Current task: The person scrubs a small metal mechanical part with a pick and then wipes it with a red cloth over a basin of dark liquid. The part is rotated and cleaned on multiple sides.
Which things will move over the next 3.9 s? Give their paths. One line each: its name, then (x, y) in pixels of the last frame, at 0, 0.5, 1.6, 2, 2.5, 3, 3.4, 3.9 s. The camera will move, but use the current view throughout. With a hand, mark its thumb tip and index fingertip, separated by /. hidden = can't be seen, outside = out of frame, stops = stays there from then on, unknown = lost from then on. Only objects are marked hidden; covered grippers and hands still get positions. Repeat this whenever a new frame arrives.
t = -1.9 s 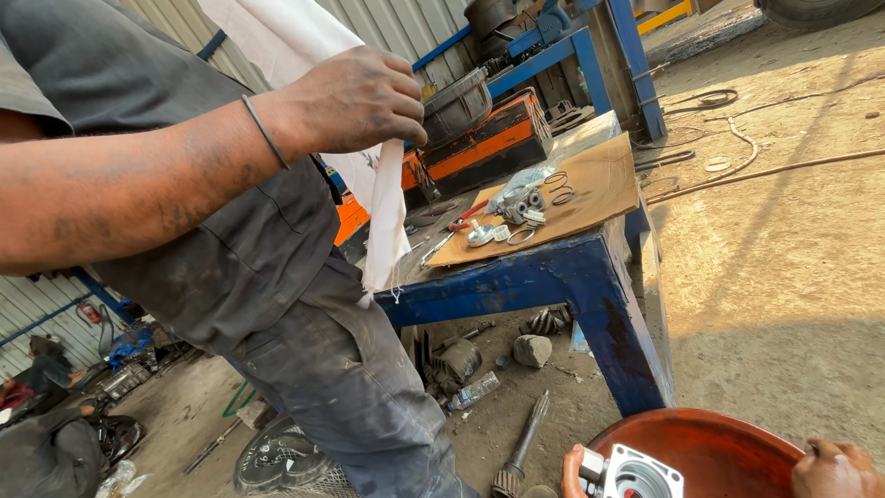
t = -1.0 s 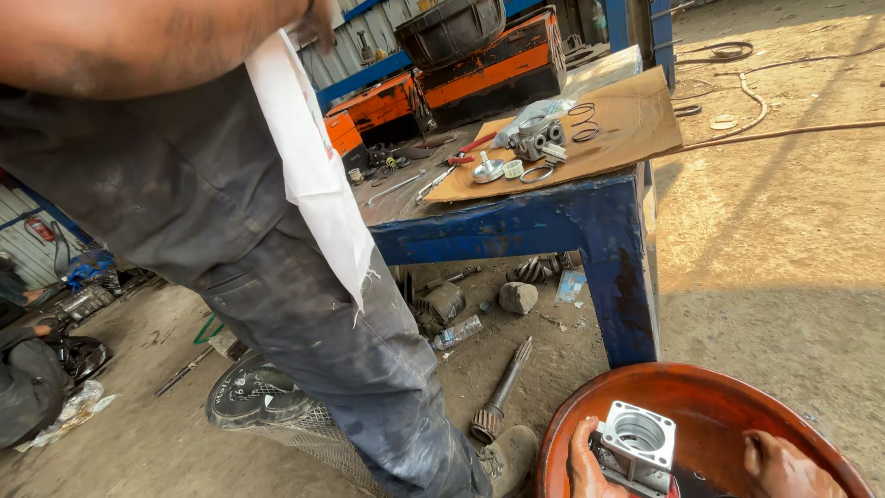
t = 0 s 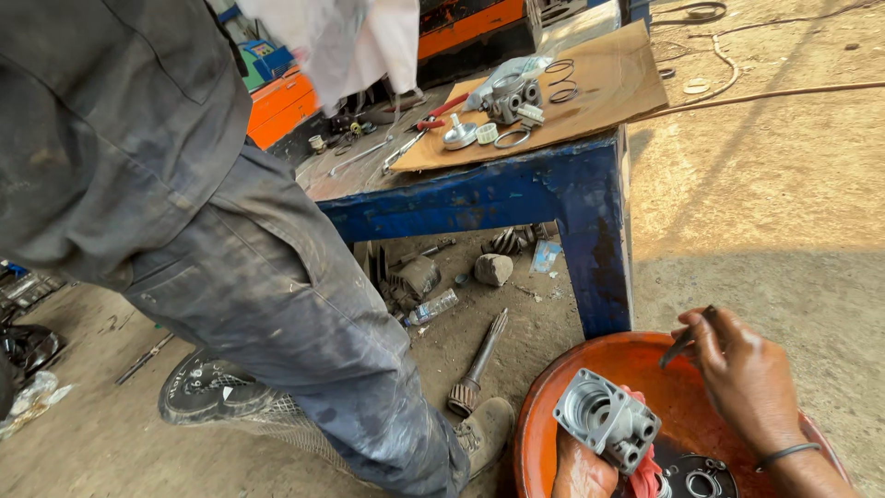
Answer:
silver metal valve housing: (606, 419) (584, 433) (572, 451) (549, 441) (545, 444) (533, 445) (524, 434) (505, 425)
thin dark metal pick: (687, 336) (671, 397) (599, 453) (566, 457) (570, 458) (548, 471) (550, 441) (512, 459)
red cloth: (644, 473) (635, 466) outside outside outside outside outside hidden
left hand: (585, 386)/(611, 383) (574, 395)/(603, 398) (528, 392)/(531, 401) (504, 390)/(507, 397) (495, 390)/(502, 390) (487, 390)/(500, 382) (472, 386)/(488, 377) (465, 379)/(485, 377)
right hand: (695, 324)/(690, 326) (666, 364)/(670, 363) (615, 457)/(600, 444) (566, 456)/(549, 446) (565, 456)/(542, 443) (557, 465)/(533, 445) (559, 446)/(534, 424) (517, 444)/(499, 431)

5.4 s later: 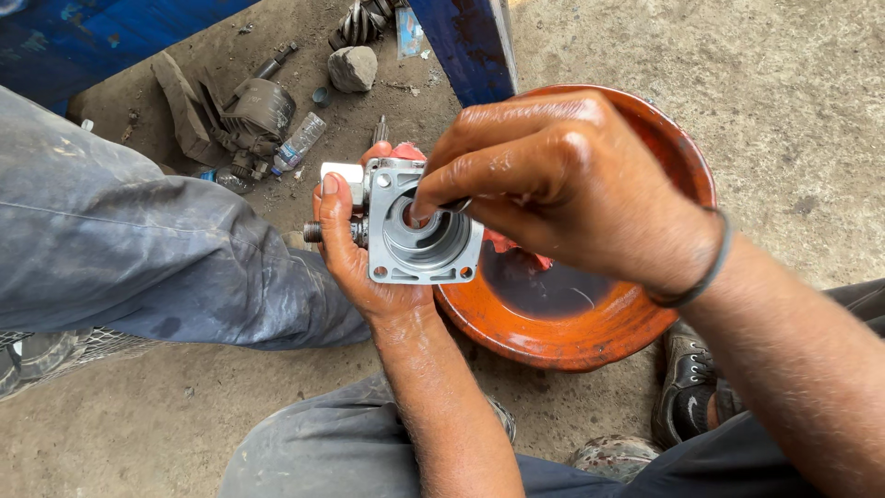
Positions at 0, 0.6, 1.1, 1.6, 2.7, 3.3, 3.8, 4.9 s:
thin dark metal pick: (451, 206) (428, 221) (433, 210) hidden hidden hidden (448, 205) (424, 217)
red cloth: (514, 248) hidden hidden hidden hidden hidden (505, 249) (493, 258)
left hand: (329, 185)/(358, 163) (328, 186)/(386, 154) (323, 187)/(379, 153) (345, 180)/(377, 169) (324, 184)/(382, 162) (360, 176)/(379, 174) (340, 184)/(368, 169) (339, 196)/(373, 174)
right hand: (470, 212)/(434, 203) (430, 214)/(400, 203) (429, 223)/(414, 197) (439, 223)/(409, 211) (436, 235)/(407, 231) (460, 236)/(433, 222) (456, 202)/(430, 211) (461, 268)/(433, 259)

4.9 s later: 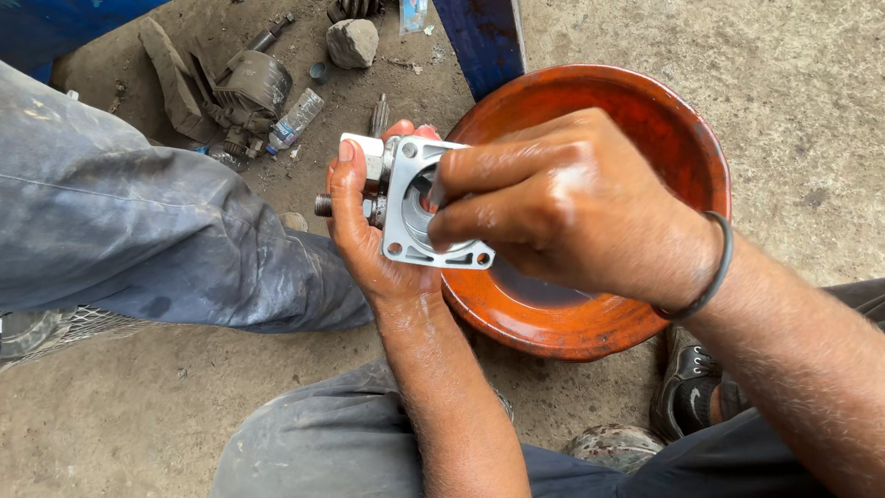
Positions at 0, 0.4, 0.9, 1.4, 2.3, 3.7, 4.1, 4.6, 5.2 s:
silver metal valve housing: (422, 201) (423, 196) (429, 194) (448, 211) (431, 207) (481, 232) (496, 248) (517, 280) (535, 304)
thin dark metal pick: (433, 178) (422, 183) (452, 171) (589, 110) (451, 234) hidden (582, 171) (528, 236) hidden
red cloth: (505, 233) (500, 237) (520, 229) (516, 251) (453, 269) (540, 248) (544, 222) (542, 265) (559, 260)
left hand: (335, 157)/(373, 134) (337, 153)/(383, 138) (344, 151)/(386, 137) (352, 156)/(387, 142) (355, 162)/(360, 172) (451, 201)/(475, 202) (463, 217)/(475, 216) (495, 241)/(508, 236) (504, 269)/(507, 272)
right hand: (475, 239)/(444, 227) (464, 220)/(439, 209) (490, 163)/(466, 181) (587, 119)/(579, 99) (517, 260)/(470, 248) (538, 240)/(554, 241) (553, 184)/(563, 196) (531, 260)/(527, 256) (592, 255)/(614, 250)

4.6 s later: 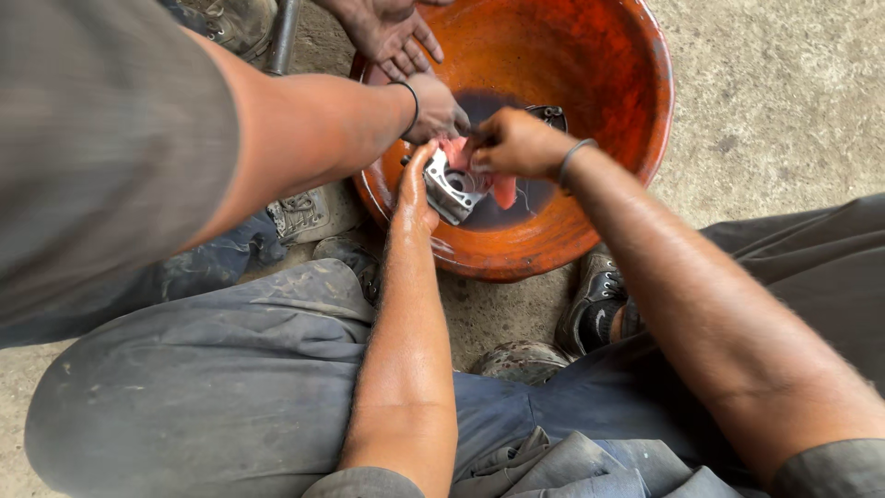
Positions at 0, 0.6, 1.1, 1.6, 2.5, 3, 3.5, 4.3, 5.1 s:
silver metal valve housing: (454, 187) (469, 215) (462, 199) (468, 201) (443, 192) (446, 198) (454, 210) (469, 214) (484, 227)
thin dark metal pick: (473, 134) hidden hidden hidden (467, 120) (502, 107) (501, 119) (517, 115) (530, 88)
red cloth: (484, 169) (498, 172) (457, 120) (496, 148) (453, 141) (472, 140) (480, 136) (490, 166) (476, 121)
left hand: (434, 140)/(448, 137) (440, 175)/(443, 179) (447, 92)/(443, 91) (464, 88)/(480, 103) (415, 88)/(417, 77) (440, 122)/(429, 96) (439, 122)/(457, 116) (451, 172)/(473, 169) (467, 182)/(481, 180)
right hand: (474, 161)/(468, 158) (531, 169)/(552, 166) (498, 158)/(498, 155) (520, 159)/(535, 155) (448, 158)/(445, 159) (476, 137)/(474, 136) (472, 151)/(475, 146) (500, 175)/(500, 163) (493, 131)/(493, 124)

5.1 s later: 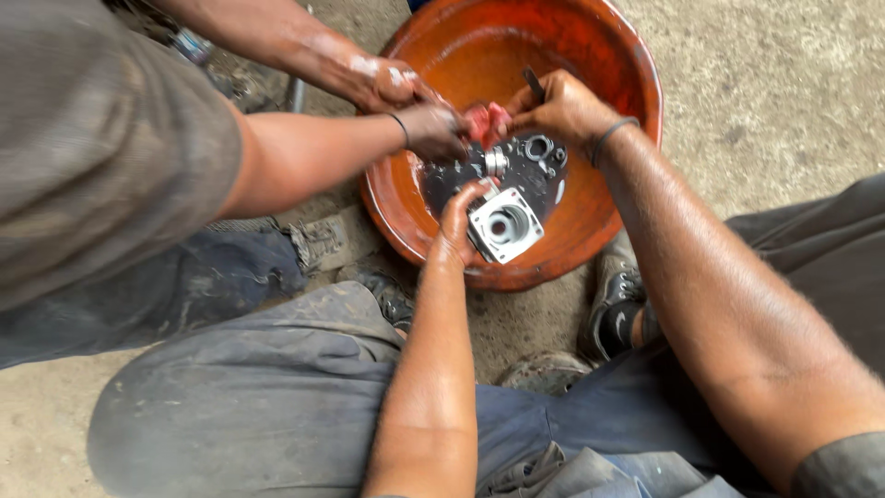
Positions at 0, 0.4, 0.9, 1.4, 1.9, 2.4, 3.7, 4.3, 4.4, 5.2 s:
silver metal valve housing: (503, 225) (502, 224) (502, 224) (502, 223) (502, 223) (506, 230) (481, 221) (468, 210) (465, 213) (466, 218)
thin dark metal pick: (534, 86) (529, 96) (526, 96) (506, 112) (504, 127) (535, 134) hidden (520, 118) (504, 102) hidden
red cloth: (485, 123) (477, 127) (470, 134) (465, 143) (484, 164) (517, 170) (506, 186) (505, 169) (503, 169) (472, 209)
left hand: (482, 184)/(497, 181) (482, 186)/(493, 183) (482, 186)/(491, 184) (483, 185)/(492, 183) (480, 184)/(490, 187) (488, 191)/(498, 193) (457, 188)/(472, 186) (438, 182)/(452, 178) (435, 188)/(451, 186) (440, 186)/(462, 182)
right hand: (502, 130)/(502, 124) (503, 143)/(506, 135) (504, 142)/(505, 135) (484, 155)/(486, 148) (487, 164)/(491, 156) (517, 165)/(524, 166) (521, 192)/(540, 182) (512, 159)/(510, 155) (497, 154)/(495, 147) (480, 212)/(484, 205)

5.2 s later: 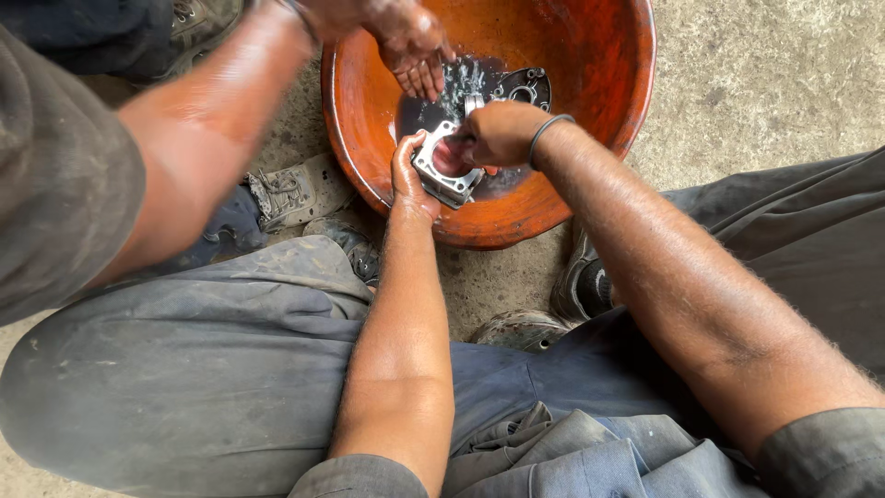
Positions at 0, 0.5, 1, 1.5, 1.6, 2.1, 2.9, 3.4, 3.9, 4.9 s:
silver metal valve housing: (447, 165) (443, 170) (448, 166) (447, 171) (448, 169) (442, 162) (447, 136) (433, 128) (426, 127) (421, 117)
thin dark metal pick: hidden hidden (484, 80) (451, 135) (449, 130) hidden hidden hidden hidden hidden
red cloth: (454, 155) (461, 154) (467, 153) (471, 153) (472, 152) (443, 151) (448, 133) (451, 122) (455, 145) (456, 154)
left hand: (420, 127)/(443, 124) (423, 134)/(443, 134) (420, 127)/(450, 126) (420, 130)/(448, 128) (420, 128)/(446, 126) (415, 122)/(441, 123) (426, 102)/(432, 97) (406, 96)/(411, 87) (405, 87)/(406, 79) (398, 79)/(431, 90)
right hand: (463, 157)/(467, 151) (469, 171)/(471, 168) (462, 68)/(458, 87) (454, 127)/(445, 121) (453, 124)/(444, 119) (447, 142)/(434, 130) (480, 131)/(489, 124) (462, 127)/(478, 126) (458, 135)/(469, 145) (455, 139)/(472, 122)

